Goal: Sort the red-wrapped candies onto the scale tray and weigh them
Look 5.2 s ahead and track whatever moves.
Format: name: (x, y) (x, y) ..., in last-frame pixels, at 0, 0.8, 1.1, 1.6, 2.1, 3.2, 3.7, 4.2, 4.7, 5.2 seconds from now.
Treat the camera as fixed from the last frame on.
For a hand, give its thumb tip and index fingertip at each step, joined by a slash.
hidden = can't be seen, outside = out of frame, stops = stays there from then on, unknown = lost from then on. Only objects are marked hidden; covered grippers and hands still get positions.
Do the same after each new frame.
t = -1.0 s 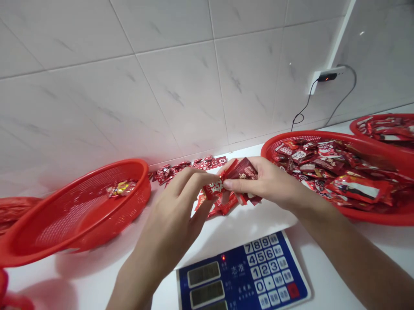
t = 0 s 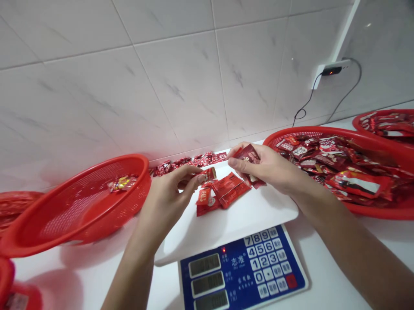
small dark red candy: (208, 175) hidden hidden hidden hidden hidden hidden hidden hidden (201, 180)
maroon candy packet with white label: (248, 158) (238, 204) (221, 178) (219, 173) (211, 174) (215, 166) (212, 170) (211, 168) (208, 170) (218, 193)
red candy with yellow lettering: hidden hidden hidden (243, 170) (241, 168) (247, 177) (246, 185) (245, 185) (252, 165) (250, 165)
left hand: (206, 175)/(206, 178) (231, 192)/(228, 197) (219, 182)/(214, 200) (214, 177)/(214, 188) (211, 172)/(211, 183) (206, 168)/(214, 177) (215, 173)/(218, 180) (212, 169)/(217, 174) (203, 169)/(206, 181) (193, 172)/(196, 174)
right hand: (220, 166)/(229, 162) (213, 177)/(220, 192) (210, 182)/(218, 194) (222, 188)/(215, 184) (217, 181)/(225, 181) (217, 167)/(223, 173) (213, 174)/(214, 174) (215, 173)/(211, 173) (233, 151)/(231, 162) (226, 155)/(232, 165)

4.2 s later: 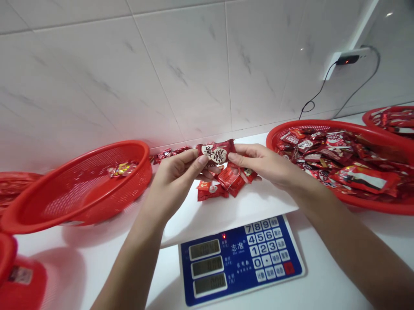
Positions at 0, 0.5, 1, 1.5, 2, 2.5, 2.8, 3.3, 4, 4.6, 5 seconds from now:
maroon candy packet with white label: (215, 153) (212, 155) (221, 179) stops
red candy with yellow lettering: (249, 174) (257, 155) (255, 154) (249, 170) (229, 166) (223, 165) (224, 165) (222, 166) (220, 164) (209, 180) (209, 180)
left hand: (217, 154)/(222, 160) (207, 155)/(209, 168) (197, 157)/(199, 160) (215, 165)/(216, 162) (223, 170)/(230, 168) (225, 176)/(226, 167) (221, 172)/(222, 180) (218, 171)/(215, 183) (213, 168)/(210, 180) (212, 168)/(210, 174) (206, 162)/(206, 170)
right hand: (220, 159)/(215, 160) (239, 138)/(236, 150) (232, 140)/(237, 152) (220, 151)/(224, 167) (219, 179)/(208, 156) (224, 167)/(220, 156) (222, 174)/(222, 168) (222, 166)/(226, 170) (222, 161)/(229, 165) (233, 135)/(238, 142) (234, 137)/(238, 142)

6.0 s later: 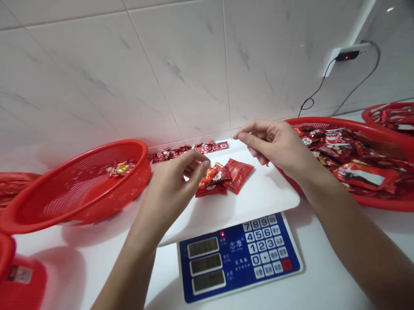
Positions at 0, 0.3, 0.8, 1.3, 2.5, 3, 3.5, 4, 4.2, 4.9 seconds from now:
pile of red-wrapped candies: (224, 178) (224, 178) (226, 182) (231, 186) hidden hidden hidden hidden hidden hidden
left hand: (211, 163)/(212, 168) (225, 185)/(212, 139) (241, 195)/(240, 165) (229, 184)/(240, 174) unknown
right hand: (234, 134)/(235, 141) (246, 165)/(248, 156) (240, 180)/(235, 177) (243, 162)/(239, 152) (244, 161)/(240, 155) (302, 156)/(296, 139) (305, 169)/(282, 151) (297, 167)/(281, 150) (295, 172)/(279, 150) (297, 134)/(297, 135)

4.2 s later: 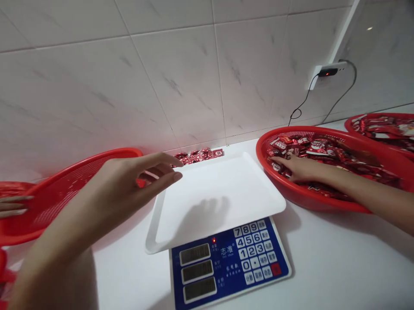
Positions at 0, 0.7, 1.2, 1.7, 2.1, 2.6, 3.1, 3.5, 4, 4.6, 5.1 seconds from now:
small red and black candy: hidden (295, 142) (217, 188) (204, 176) (207, 179) (206, 192) stops
red packet with gold edges: hidden (289, 128) (214, 166) (224, 156) (221, 161) (219, 163) (205, 164) (207, 167) (200, 162) (210, 168) (209, 170)
maroon candy packet: hidden hidden hidden (235, 160) (234, 163) (235, 160) (234, 154) (232, 151) (237, 170) (238, 170) (234, 163)
left hand: (181, 177)/(181, 174) (188, 173)/(189, 171) (214, 177)/(212, 172) (202, 173)/(201, 179) (207, 180)/(206, 183) (196, 182)/(202, 178) (201, 172)/(201, 172) (198, 172)/(200, 172) (185, 166)/(194, 166) (204, 170)/(201, 167) (205, 172)/(197, 171)
right hand: (285, 180)/(271, 158) (284, 144)/(283, 145) (220, 182)/(216, 182) (223, 173)/(227, 172) (219, 183)/(222, 175) (223, 183)/(223, 168) (217, 167)/(220, 167) (219, 170)/(221, 171) (217, 149)/(220, 175) (212, 167)/(216, 173) (211, 169)/(218, 176)

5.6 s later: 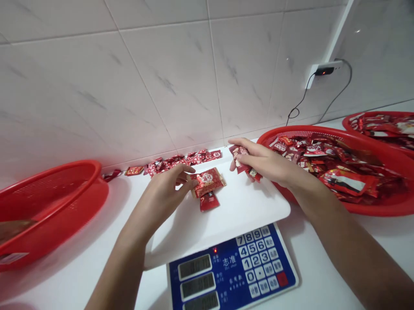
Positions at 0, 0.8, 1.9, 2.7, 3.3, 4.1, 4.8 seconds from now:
maroon candy packet: (240, 158) (211, 180) (185, 164) (194, 201) stops
small bright red candy: (254, 174) hidden (251, 176) (213, 177) (211, 174) (207, 172) (222, 187)
left hand: (197, 177)/(195, 175) (214, 185)/(213, 183) (182, 167)/(179, 169) (212, 187)/(221, 170) (199, 172)/(190, 193) (202, 175)/(188, 171) (189, 176)/(194, 177)
right hand: (234, 155)/(225, 141) (216, 187)/(216, 197) (221, 154)/(218, 156) (206, 181)/(207, 165) (209, 177)/(214, 179) (219, 174)/(219, 182) (274, 173)/(272, 155)

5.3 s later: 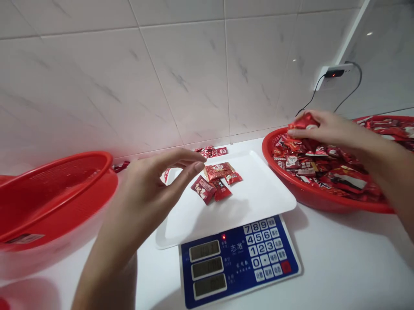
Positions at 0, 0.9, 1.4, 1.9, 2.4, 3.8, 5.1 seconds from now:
orange-red candy: (298, 126) (238, 163) (239, 162) (237, 164) (237, 165) (224, 167) (220, 165)
plain red candy packet: (308, 121) (254, 156) (254, 155) (251, 157) (250, 160) (245, 162) (248, 157)
left hand: (202, 163)/(205, 168) (221, 162)/(215, 169) (215, 165)/(209, 171) (217, 168)/(209, 176) (223, 160)/(209, 165) (222, 166)/(224, 164) (218, 170)/(215, 179)
right hand: (285, 130)/(287, 131) (230, 173)/(223, 153) (232, 170)/(227, 155) (230, 171)/(228, 163) (230, 167)/(228, 164) (226, 169)/(217, 150) (220, 168)/(234, 165)

